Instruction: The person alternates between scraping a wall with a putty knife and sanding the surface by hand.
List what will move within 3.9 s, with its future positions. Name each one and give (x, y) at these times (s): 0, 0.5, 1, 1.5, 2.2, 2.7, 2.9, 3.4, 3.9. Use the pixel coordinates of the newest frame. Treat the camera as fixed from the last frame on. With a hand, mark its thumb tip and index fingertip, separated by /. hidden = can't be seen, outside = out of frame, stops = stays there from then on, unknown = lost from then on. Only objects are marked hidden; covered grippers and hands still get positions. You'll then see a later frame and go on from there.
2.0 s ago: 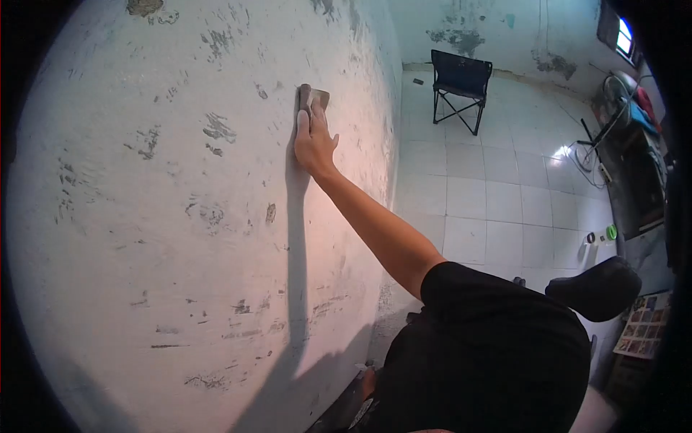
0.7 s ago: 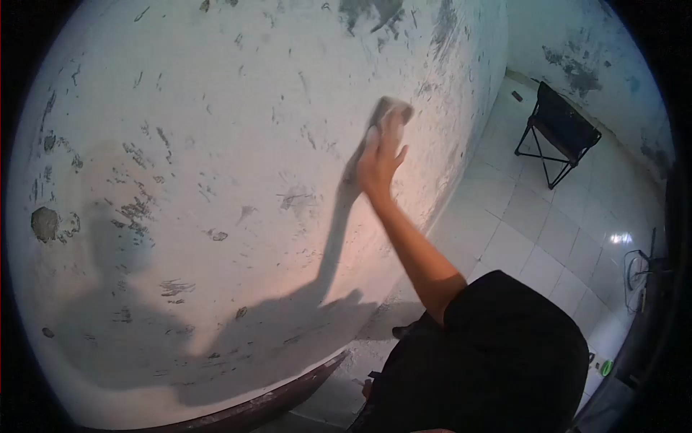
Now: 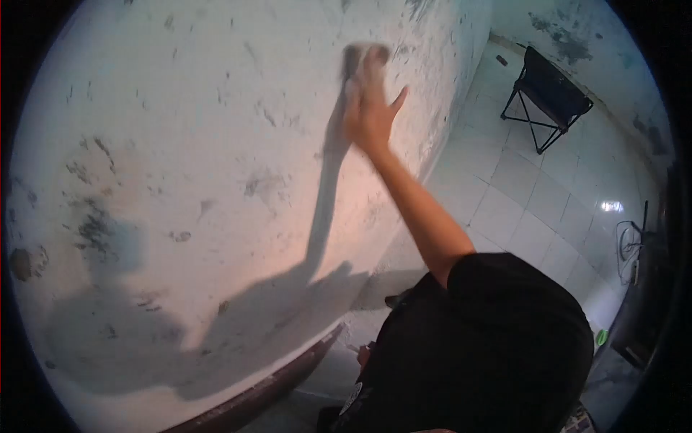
folded sandpaper sheet: (367, 60) (366, 73) (362, 104) (342, 107) (361, 260) (379, 284) (418, 274) (545, 207) (373, 204)
metal putty knife: (355, 350) (348, 335) (348, 342) (342, 330) (340, 286) (355, 300) (411, 299) (575, 212) (571, 74)
left hand: (343, 322)/(348, 327) (356, 335)/(362, 339) (356, 342)/(363, 347) (349, 327)/(354, 330) (354, 277)/(365, 269) (378, 295)/(374, 296) (425, 289)/(423, 281) (539, 232)/(530, 202) (382, 198)/(372, 196)
right hand: (344, 97)/(350, 68) (335, 110)/(339, 83) (329, 121)/(340, 90) (332, 140)/(339, 108) (380, 259)/(366, 265) (402, 292)/(405, 277) (410, 322)/(415, 288) (565, 222)/(561, 191) (558, 77)/(552, 55)

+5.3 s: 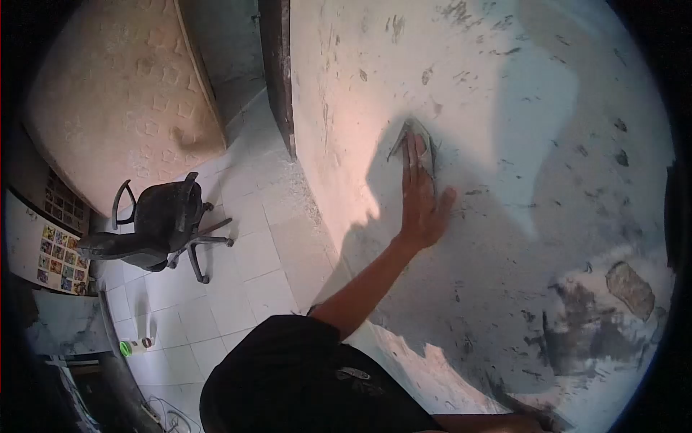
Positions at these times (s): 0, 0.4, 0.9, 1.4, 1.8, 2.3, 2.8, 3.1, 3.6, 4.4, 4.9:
folded sandpaper sheet: (412, 145) (396, 109) (379, 79) (375, 76) (371, 74) (395, 82) (409, 118) (369, 72) (396, 107) (373, 79) (367, 95)
left hand: (456, 175)/(414, 130) (446, 151)/(400, 105) (412, 90)/(370, 71) unknown

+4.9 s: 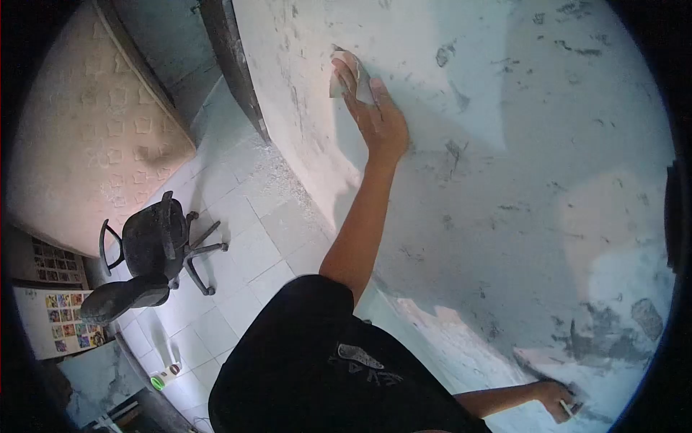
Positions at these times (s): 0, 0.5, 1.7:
folded sandpaper sheet: (349, 78) (371, 81) (355, 79)
left hand: (389, 88)/(356, 77) (399, 94)/(370, 89) (405, 103)/(379, 89)

